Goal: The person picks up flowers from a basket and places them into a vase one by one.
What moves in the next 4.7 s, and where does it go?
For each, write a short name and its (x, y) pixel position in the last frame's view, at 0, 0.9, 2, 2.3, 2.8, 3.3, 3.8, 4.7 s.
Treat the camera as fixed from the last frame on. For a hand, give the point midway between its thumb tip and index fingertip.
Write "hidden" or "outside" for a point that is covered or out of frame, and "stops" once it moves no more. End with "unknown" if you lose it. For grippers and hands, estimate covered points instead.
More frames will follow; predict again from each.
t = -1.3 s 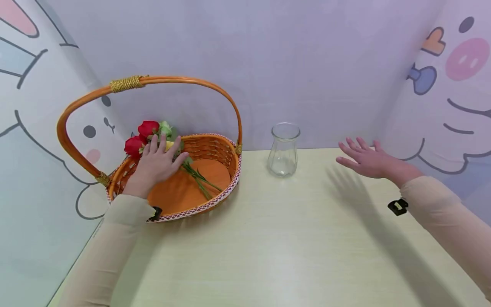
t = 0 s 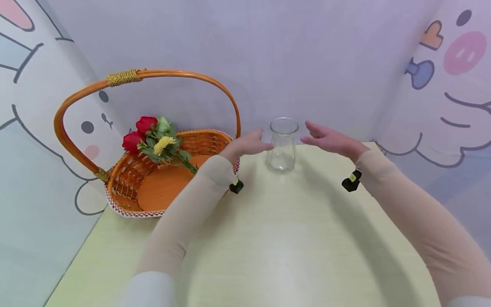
clear glass vase: (282, 147) (283, 147) (284, 148) (285, 151) (288, 161) (292, 174) (294, 190) (293, 190)
left hand: (272, 139) (282, 143) (281, 146) (282, 149) (287, 158) (290, 171) (291, 188) (291, 188)
right hand: (306, 131) (288, 140) (288, 141) (288, 145) (292, 156) (294, 173) (297, 191) (293, 184)

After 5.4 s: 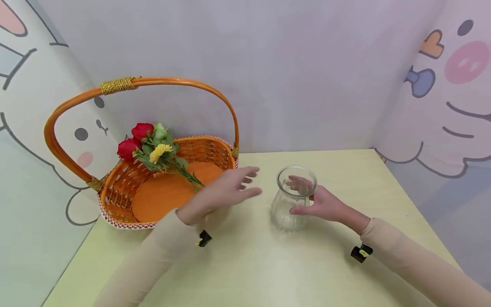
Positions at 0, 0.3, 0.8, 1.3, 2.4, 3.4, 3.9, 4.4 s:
yellow flower with stem: (178, 168) (178, 168) (178, 168) (178, 168) (178, 168) (168, 194) (172, 205) (172, 205)
left hand: (261, 181) (213, 163) (157, 143) (144, 157) (150, 157) (140, 154) unknown

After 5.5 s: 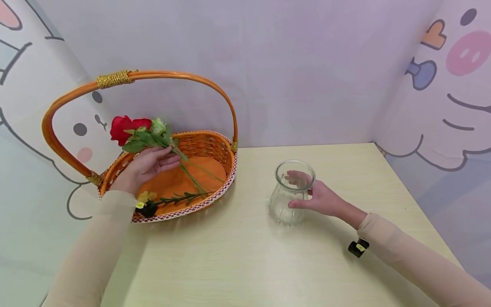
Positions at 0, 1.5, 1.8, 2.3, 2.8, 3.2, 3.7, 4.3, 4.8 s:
red rose with stem: (154, 144) (143, 131) (149, 133) (159, 130) (184, 124) (202, 122) (216, 130) (228, 134) (241, 133)
left hand: (168, 148) (156, 134) (162, 136) (172, 135) (197, 129) (215, 127) (229, 139) (243, 143) (256, 144)

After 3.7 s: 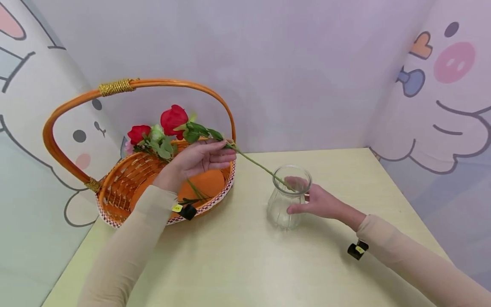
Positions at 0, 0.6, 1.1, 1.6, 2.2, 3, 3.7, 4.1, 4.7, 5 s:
red rose with stem: (215, 136) (226, 139) (239, 138) (253, 141) (271, 139) (301, 147) (306, 151) (305, 151) (301, 151) (297, 150)
left hand: (227, 143) (241, 148) (253, 149) (268, 154) (282, 155) (306, 164) (308, 166) (307, 165) (304, 161) (299, 161)

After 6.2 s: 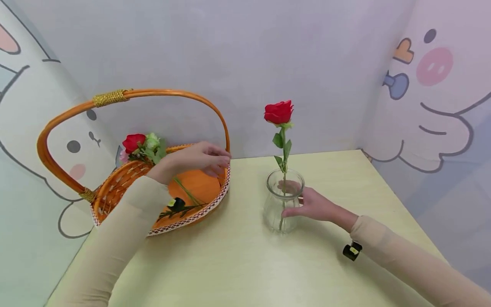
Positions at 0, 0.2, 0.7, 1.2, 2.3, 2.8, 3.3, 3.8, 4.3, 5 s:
left hand: (229, 160) (205, 154) (163, 148) (150, 158) (160, 165) (161, 165) (160, 165) (161, 167) (163, 166) (163, 162)

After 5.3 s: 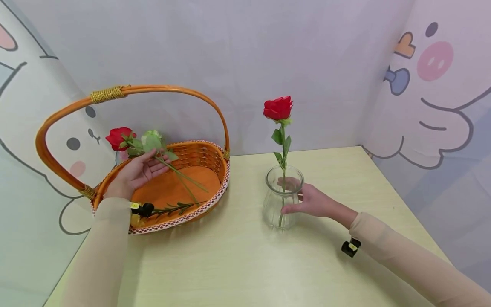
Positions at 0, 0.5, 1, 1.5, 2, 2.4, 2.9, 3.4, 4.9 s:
red rose with stem: (153, 155) (154, 156) (159, 158) (162, 156) (160, 154) (169, 153) (179, 152) (187, 149) (228, 147)
left hand: (156, 151) (158, 152) (160, 153) (165, 152) (163, 148) (175, 151) (186, 149) (193, 144) (243, 155)

